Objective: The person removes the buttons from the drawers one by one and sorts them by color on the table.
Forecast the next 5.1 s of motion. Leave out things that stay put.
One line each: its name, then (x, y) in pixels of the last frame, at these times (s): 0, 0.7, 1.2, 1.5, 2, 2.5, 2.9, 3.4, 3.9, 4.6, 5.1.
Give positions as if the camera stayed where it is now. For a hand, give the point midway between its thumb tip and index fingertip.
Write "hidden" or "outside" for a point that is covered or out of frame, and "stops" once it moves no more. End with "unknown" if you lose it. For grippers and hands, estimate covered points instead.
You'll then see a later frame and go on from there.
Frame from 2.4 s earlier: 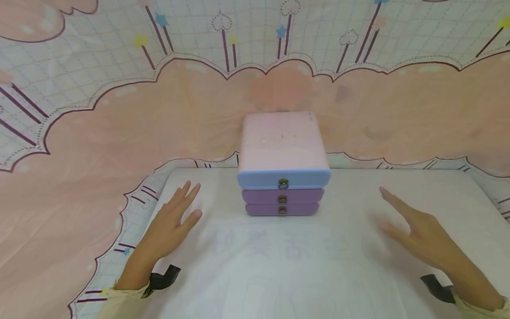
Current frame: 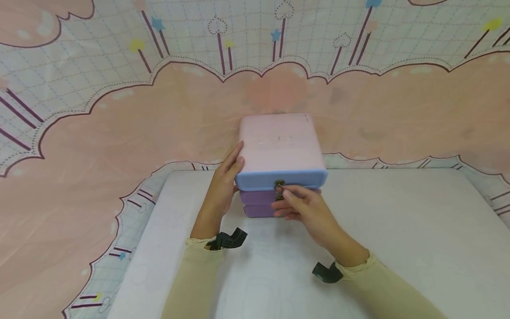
blue drawer with metal ring pull: (280, 181) (280, 180) (281, 181) (281, 180) (280, 182) (281, 184) (281, 187) (282, 190) (282, 191) (282, 197) (283, 201)
right hand: (274, 193) (272, 193) (275, 194) (275, 194) (275, 196) (275, 199) (276, 204) (276, 210) (277, 212) (276, 219) (276, 224)

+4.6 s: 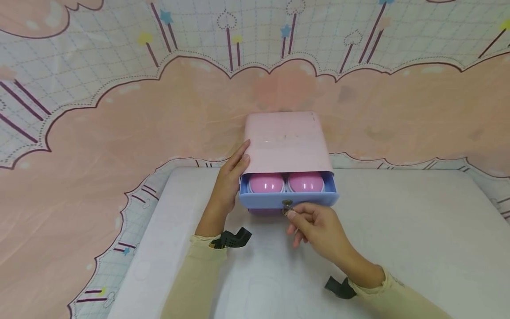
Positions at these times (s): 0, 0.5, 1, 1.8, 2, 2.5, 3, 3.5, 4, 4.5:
blue drawer with metal ring pull: (288, 196) (289, 200) (288, 204) (289, 207) stops
pink dome button with white base: (306, 183) (306, 183) (306, 183) (306, 183) (306, 183) (306, 183) (306, 183) (306, 183) (306, 195) (306, 196)
right hand: (281, 217) (282, 223) (283, 229) (283, 235) (282, 234) (288, 235) (320, 206) (306, 193) (302, 198) (300, 199)

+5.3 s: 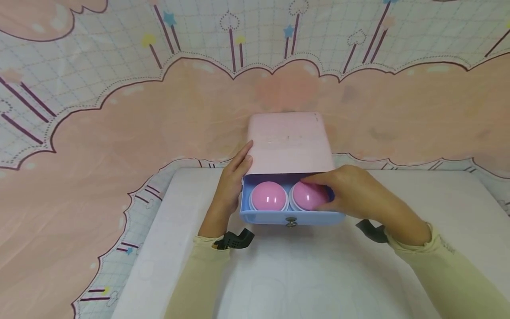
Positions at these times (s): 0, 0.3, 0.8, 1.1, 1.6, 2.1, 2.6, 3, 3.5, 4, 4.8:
pink dome button with white base: (309, 196) (310, 196) (313, 195) (315, 193) (317, 192) (327, 187) (344, 182) (361, 175) (370, 178) (363, 186) (352, 195)
right hand: (302, 198) (303, 197) (306, 196) (307, 195) (311, 192) (321, 187) (341, 181) (357, 174) (365, 176) (357, 184) (344, 194)

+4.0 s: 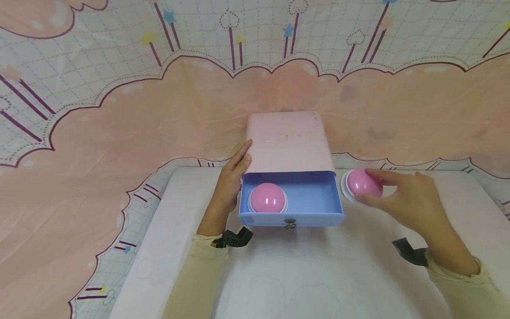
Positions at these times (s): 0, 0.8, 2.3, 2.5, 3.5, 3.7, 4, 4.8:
pink dome button with white base: (362, 185) (349, 193) (346, 205) stops
right hand: (356, 184) (343, 193) (335, 203) (334, 203) (334, 206) (334, 206) (334, 206) (337, 200)

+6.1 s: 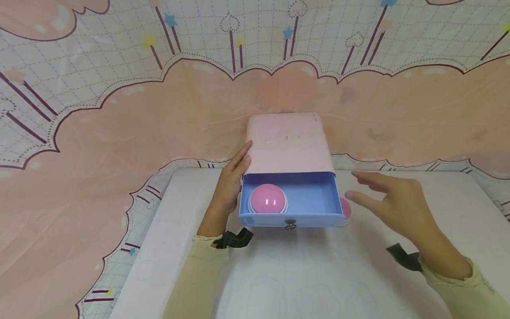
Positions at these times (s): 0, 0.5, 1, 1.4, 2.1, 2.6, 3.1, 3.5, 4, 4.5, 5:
pink dome button with white base: (268, 198) (268, 198) (268, 198) (268, 198) (268, 198) (266, 198) (266, 198) (265, 198) (265, 197) (269, 195) (279, 194)
right hand: (345, 185) (333, 180) (300, 180) (275, 187) (258, 194) (254, 196) (255, 196) (255, 198) (256, 197) (260, 194) (271, 194)

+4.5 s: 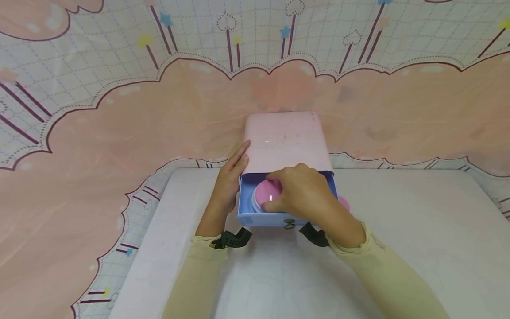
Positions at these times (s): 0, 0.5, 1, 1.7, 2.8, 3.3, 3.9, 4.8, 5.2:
pink dome button with white base: (268, 195) (278, 194) (288, 191) (307, 188) (352, 176) (369, 176) (376, 186) (373, 205) (369, 208)
right hand: (258, 194) (269, 194) (279, 188) (297, 183) (341, 170) (356, 171) (367, 182) (365, 201) (362, 204)

